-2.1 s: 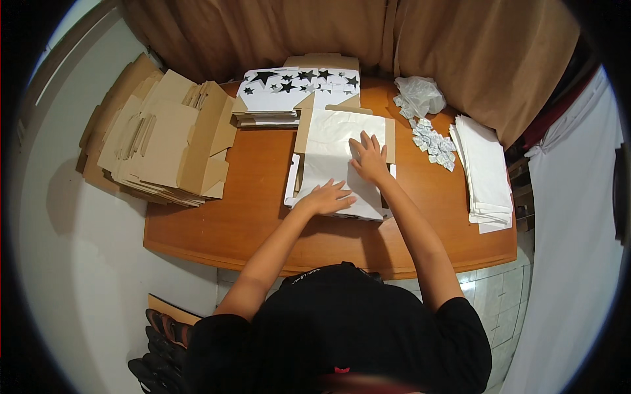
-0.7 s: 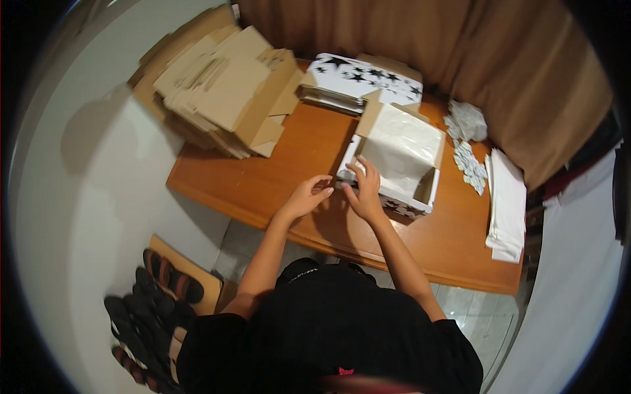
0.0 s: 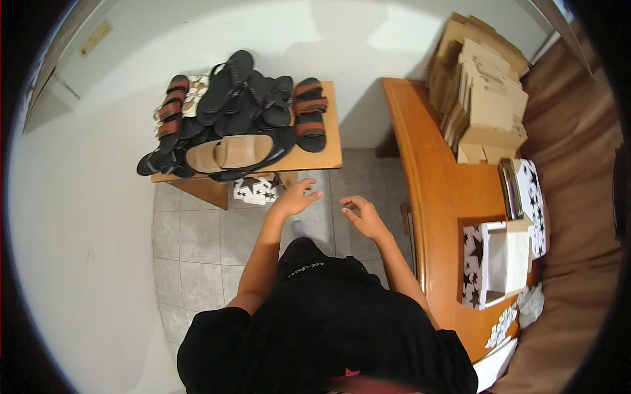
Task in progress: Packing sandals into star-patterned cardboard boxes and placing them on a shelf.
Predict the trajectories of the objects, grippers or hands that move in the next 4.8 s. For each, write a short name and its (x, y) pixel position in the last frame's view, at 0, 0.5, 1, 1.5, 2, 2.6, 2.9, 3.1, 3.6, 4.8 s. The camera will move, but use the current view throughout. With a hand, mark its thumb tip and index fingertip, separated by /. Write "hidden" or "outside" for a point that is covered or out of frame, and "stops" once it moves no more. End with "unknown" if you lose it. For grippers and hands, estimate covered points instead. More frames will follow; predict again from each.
pair of cream sandals with silver straps: (196, 94) (196, 94) (196, 94) (196, 94) (202, 93) (206, 90) (219, 93) (215, 93) (243, 78) (321, 107)
black flip-flops: (225, 87) (225, 87) (238, 83) (293, 96) stops
black sandals with brown straps: (173, 111) (173, 111) (173, 111) (173, 111) (173, 111) (173, 111) (177, 104) (180, 108) (181, 109) (262, 92)
left hand: (321, 195)/(314, 183) (221, 128)/(214, 123) (227, 107)/(227, 111) (257, 119)/(255, 118) (206, 115)/(204, 119) (207, 106)/(210, 113) (186, 122)/(165, 110) (192, 121)/(171, 106) (176, 114)/(170, 111) (264, 101)/(260, 87)
right hand: (346, 209)/(344, 201) (266, 143)/(266, 136) (244, 99)/(251, 110) (293, 111)/(301, 115) (289, 111)/(309, 101) (215, 105)/(224, 103) (217, 102)/(224, 105) (212, 101)/(219, 102) (244, 89)/(248, 90) (317, 120)/(325, 117)

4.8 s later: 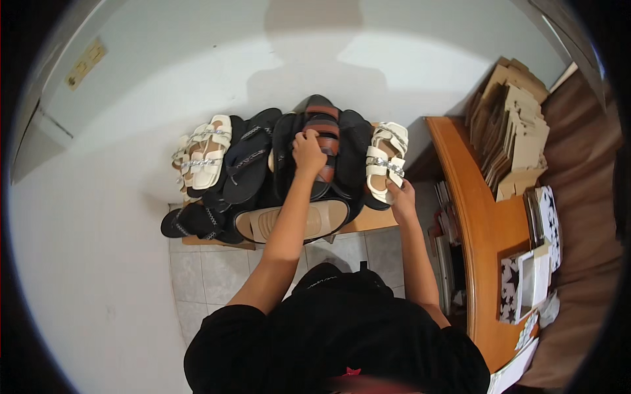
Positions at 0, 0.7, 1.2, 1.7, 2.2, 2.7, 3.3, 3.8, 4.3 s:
pair of cream sandals with silver straps: (386, 163) (488, 239) (528, 295) (522, 289) (514, 284) stops
left hand: (321, 153)/(315, 136) (486, 203)/(485, 196) (522, 264)/(522, 257) (513, 261)/(521, 252) (511, 262)/(521, 253) (526, 252)/(529, 243) (530, 257)/(532, 245) (533, 265)/(529, 256) (521, 299)/(529, 294)
right hand: (387, 180)/(390, 174) (490, 269)/(498, 260) (523, 316)/(530, 320) (520, 307)/(528, 311) (514, 302)/(521, 306) (530, 304)/(529, 313) (528, 316)/(529, 318) (538, 310)/(536, 312) (512, 327)/(513, 332)

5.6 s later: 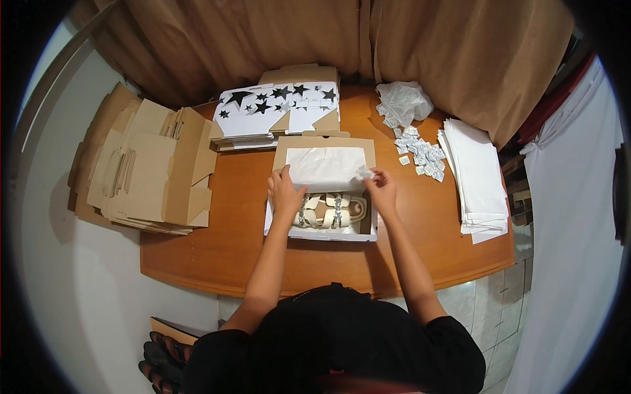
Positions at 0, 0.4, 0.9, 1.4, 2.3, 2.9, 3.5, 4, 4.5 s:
white tissue paper sheet: (326, 169) (325, 171) (329, 174) (329, 187) (327, 206) (327, 212) (325, 212) hidden hidden
left hand: (305, 188)/(287, 166) (303, 181)/(288, 161) (305, 176)/(288, 156) (291, 180)/(290, 178) (289, 201)/(283, 184) (295, 219)/(290, 208) (313, 235)/(310, 222) (317, 242)/(313, 230) (314, 255)/(314, 239)
right hand: (364, 179)/(369, 171) (350, 181)/(361, 166) (358, 174)/(367, 166) (370, 188)/(374, 185) (368, 200)/(375, 184) (366, 202)/(373, 192) (375, 164)/(391, 157) (363, 222)/(374, 210) (349, 235)/(360, 220)

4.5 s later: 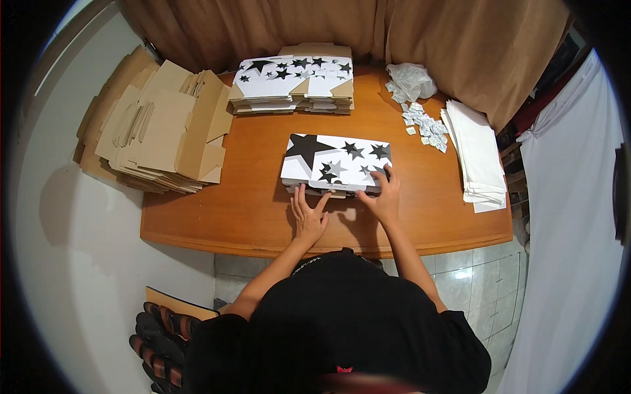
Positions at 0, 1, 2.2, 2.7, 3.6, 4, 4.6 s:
star-patterned cardboard shoe box: (337, 165) (338, 164) (337, 163) (333, 165) (234, 186) (67, 198) hidden
left hand: (326, 212)/(328, 194) (322, 207)/(331, 193) (331, 186)/(329, 176) (325, 179)/(322, 177) (233, 249)/(215, 225) (85, 342)/(66, 294) unknown
right hand: (363, 189)/(373, 175) (354, 196)/(358, 182) (338, 185)/(341, 172) (370, 157)/(379, 146) (285, 233)/(274, 193) (155, 271)/(120, 218) unknown

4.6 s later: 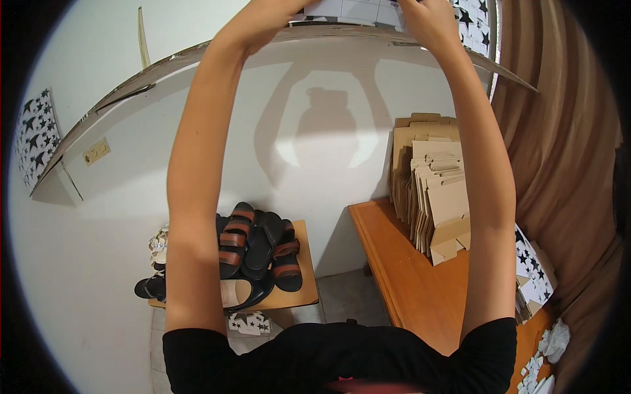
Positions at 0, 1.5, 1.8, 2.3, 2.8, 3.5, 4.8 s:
left hand: outside (338, 5)/outside (332, 10)/outside (338, 1)/outside outside outside (336, 1)/outside
right hand: outside/(398, 3) outside (384, 5)/outside outside outside outside outside

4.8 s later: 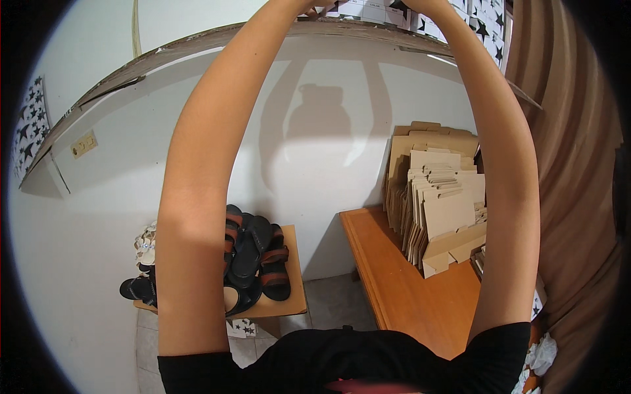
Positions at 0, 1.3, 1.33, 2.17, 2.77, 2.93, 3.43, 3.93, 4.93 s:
star-patterned cardboard shoe box: (538, 302) (538, 302) (538, 302) (538, 302) (555, 285) (546, 279) (562, 277) hidden (525, 350)
left hand: outside (340, 11)/outside (330, 7)/outside (535, 293)/(539, 272) (510, 319)/(513, 306) (503, 311)/(503, 298) (524, 299)/(518, 305) (570, 280)/(573, 283) (471, 324)/(471, 320)
right hand: outside (512, 92)/(516, 91) (514, 98)/(517, 97) (522, 311)/(522, 310) (519, 324)/(517, 323) (510, 314)/(507, 315) (519, 319)/(517, 318) (523, 330)/(535, 337) (511, 372)/(511, 370)

